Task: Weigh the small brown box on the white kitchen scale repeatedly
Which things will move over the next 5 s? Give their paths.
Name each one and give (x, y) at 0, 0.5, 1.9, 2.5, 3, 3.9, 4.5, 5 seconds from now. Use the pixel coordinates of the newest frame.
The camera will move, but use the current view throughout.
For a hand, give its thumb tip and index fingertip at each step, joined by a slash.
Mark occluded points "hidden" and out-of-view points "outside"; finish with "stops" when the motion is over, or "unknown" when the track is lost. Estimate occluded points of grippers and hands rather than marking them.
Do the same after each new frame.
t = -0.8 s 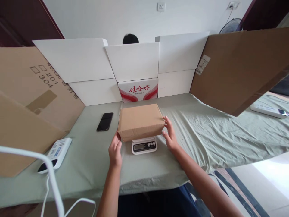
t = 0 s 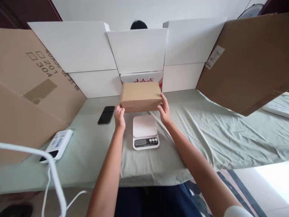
small brown cardboard box: (141, 96) (143, 103) (144, 115) (145, 118) (144, 118) (143, 104) stops
left hand: (124, 109)/(124, 104) (127, 109)/(128, 107) (117, 138)/(122, 127) (116, 138)/(119, 126) (118, 139)/(121, 128) (127, 111)/(129, 108) (117, 110)/(116, 106) (123, 110)/(126, 108)
right hand: (159, 107)/(161, 94) (157, 107)/(158, 98) (165, 131)/(171, 115) (169, 128)/(174, 113) (168, 127)/(168, 114) (159, 106)/(159, 99) (168, 104)/(172, 96) (163, 106)/(164, 99)

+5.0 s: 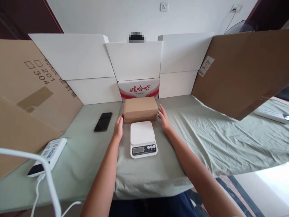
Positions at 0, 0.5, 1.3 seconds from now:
small brown cardboard box: (140, 110) (140, 108) (142, 122)
left hand: (120, 116)/(123, 113) (125, 117)/(127, 113) (122, 146)/(121, 132)
right hand: (160, 111)/(160, 105) (156, 113)/(155, 105) (164, 134)/(164, 122)

